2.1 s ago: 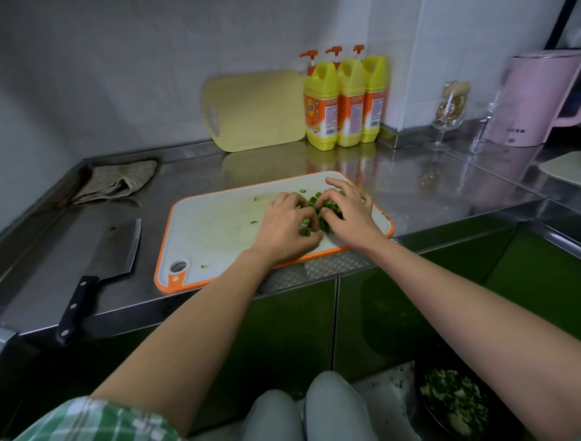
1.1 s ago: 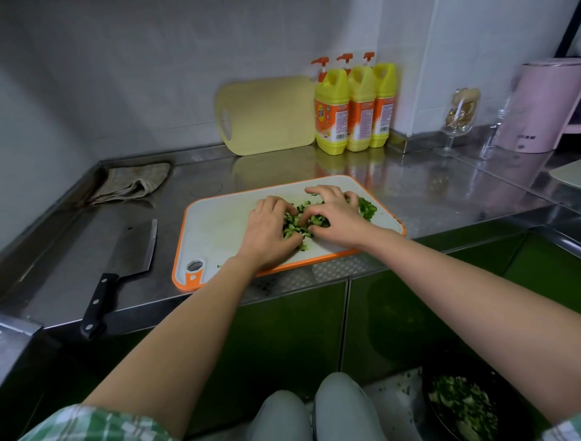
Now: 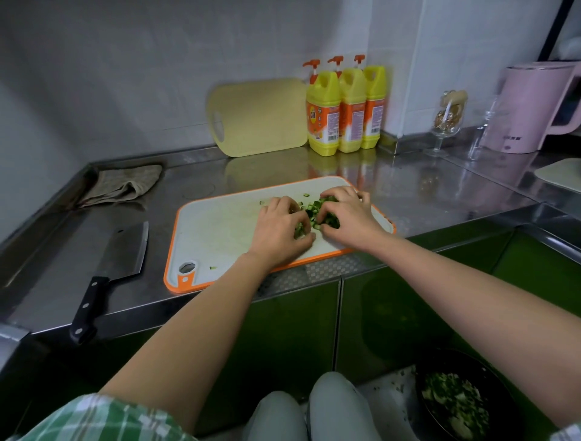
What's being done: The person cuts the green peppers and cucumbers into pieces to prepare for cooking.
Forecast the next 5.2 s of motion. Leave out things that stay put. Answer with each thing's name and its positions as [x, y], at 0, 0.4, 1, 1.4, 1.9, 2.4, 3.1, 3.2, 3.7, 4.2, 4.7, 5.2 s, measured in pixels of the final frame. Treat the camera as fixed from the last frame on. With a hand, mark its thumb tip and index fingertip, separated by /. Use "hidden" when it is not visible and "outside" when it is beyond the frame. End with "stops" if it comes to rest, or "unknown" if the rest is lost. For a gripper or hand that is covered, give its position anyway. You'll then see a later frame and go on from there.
diced cucumber pile: [299, 227] [306, 223] [302, 219] [298, 215] [304, 216] [304, 218] [302, 215] [299, 213] stops
left hand: [313, 233]/[304, 229] [314, 228]/[314, 219] [310, 221]/[301, 218] [293, 223]/[287, 222] [313, 220]/[304, 213] [313, 220]/[301, 209] [306, 214]/[302, 208] [296, 213]/[293, 210] [299, 213]/[294, 212] [299, 213]/[296, 209] [303, 212]/[304, 205] [299, 214]/[298, 208]
right hand: [322, 223]/[319, 220] [326, 219]/[322, 215] [322, 215]/[314, 208] [317, 217]/[312, 210] [319, 216]/[319, 213] [319, 212]/[314, 204] [320, 212]/[318, 212] [319, 211]/[317, 211] [317, 215]/[315, 206] [322, 209]/[321, 204] [319, 213]/[313, 203] [325, 210]/[318, 204]

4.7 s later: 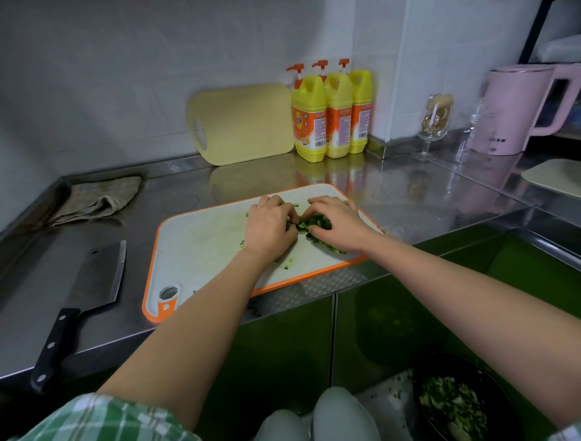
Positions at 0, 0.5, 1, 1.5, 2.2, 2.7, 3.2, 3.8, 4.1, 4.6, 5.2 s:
diced cucumber pile: [290, 225] [287, 227] [285, 227] [287, 226] [282, 229] [280, 226] [271, 230] [269, 232] [268, 233] [257, 233] [268, 239]
left hand: [293, 225]/[293, 217] [288, 227]/[287, 220] [290, 229]/[283, 221] [282, 224]/[281, 220] [283, 227]/[281, 221] [276, 225]/[274, 215] [298, 220]/[295, 214] [302, 225]/[303, 221] [306, 221]/[303, 217] [309, 228]/[307, 222] [294, 216]/[292, 206]
right hand: [310, 225]/[303, 214] [316, 222]/[309, 216] [313, 219]/[307, 213] [315, 214]/[307, 213] [313, 222]/[305, 210] [297, 228]/[294, 222] [309, 215]/[304, 214] [310, 210]/[304, 210] [308, 214]/[301, 210] [310, 211]/[305, 215] [304, 215]/[298, 205]

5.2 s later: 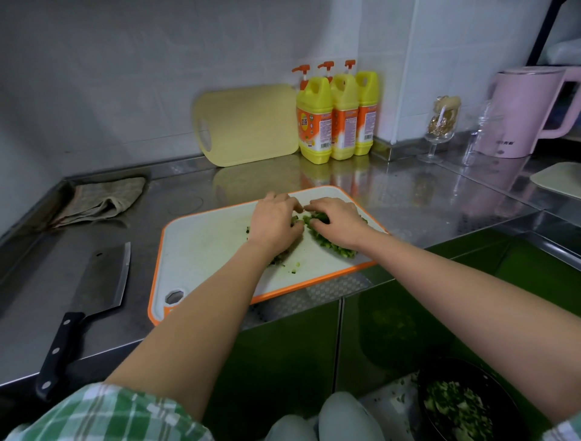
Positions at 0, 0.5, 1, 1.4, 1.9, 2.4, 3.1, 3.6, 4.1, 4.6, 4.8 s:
diced cucumber pile: [274, 242] [272, 245] [270, 251] [267, 247] [268, 243] [257, 244] [257, 240] [250, 242] [255, 243] stops
left hand: [300, 219]/[299, 208] [306, 217]/[300, 214] [275, 222]/[269, 217] [268, 206]/[268, 212] [255, 209]/[257, 223] [228, 211]/[241, 215] [216, 210]/[237, 217] [213, 209]/[235, 217] [212, 202]/[235, 210] stops
right hand: [310, 218]/[304, 207] [315, 213]/[310, 216] [308, 214]/[308, 216] [292, 209]/[291, 216] [285, 213]/[288, 220] [249, 219]/[261, 216] [268, 227]/[291, 221] [249, 212]/[265, 205] [256, 197]/[269, 199] [246, 202]/[258, 205] [253, 214]/[272, 212]

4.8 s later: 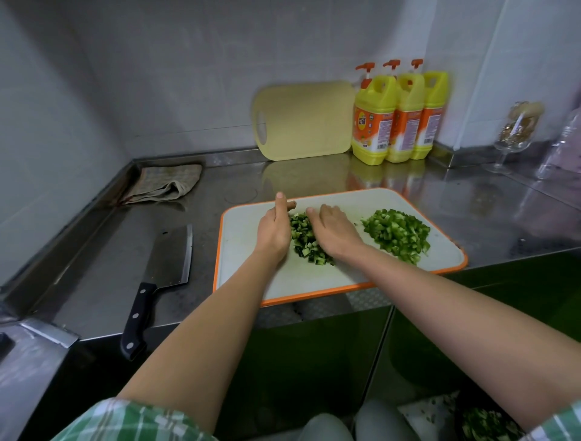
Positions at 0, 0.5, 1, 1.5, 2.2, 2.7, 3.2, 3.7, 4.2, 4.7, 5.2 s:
chopped green pepper pile: [397, 233] [397, 233] [397, 233] [397, 233] [395, 234] [394, 234] [395, 234] [382, 230] [389, 228] [379, 221] [387, 230]
left hand: [277, 194]/[295, 203] [277, 196]/[294, 205] [277, 197]/[296, 206] [273, 196]/[291, 206] [364, 211]/[372, 203] [352, 205]/[354, 205] [342, 203]/[336, 213] [363, 190]/[362, 199] [355, 189]/[361, 202] [356, 192]/[354, 200] [322, 201]/[333, 213]
right hand: [311, 209]/[327, 210] [304, 217]/[321, 211] [301, 220]/[314, 215] [288, 209]/[297, 208] [394, 188]/[388, 203] [393, 184]/[385, 201] [413, 191]/[405, 196] [387, 191]/[387, 201] [365, 248]/[398, 199] [354, 228]/[387, 187] [369, 192]/[371, 203]

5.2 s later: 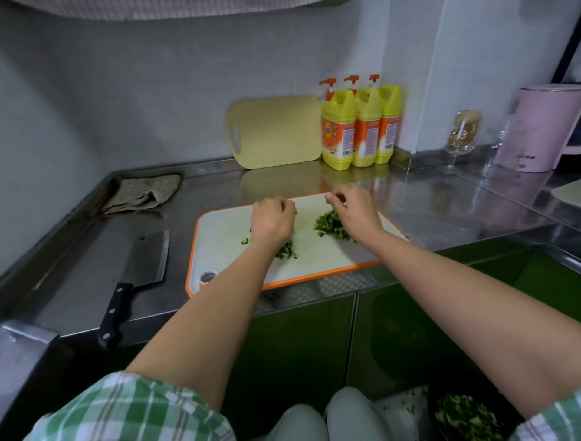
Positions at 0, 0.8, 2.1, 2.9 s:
diced cucumber pile: [277, 245] [275, 236] [268, 235] [270, 235]
left hand: [285, 202]/[296, 213] [264, 209]/[266, 222] [237, 198]/[250, 207] [246, 212]/[254, 221]
right hand: [327, 193]/[331, 202] [273, 253]/[280, 205] [271, 202]/[276, 199] [285, 211]/[281, 199]

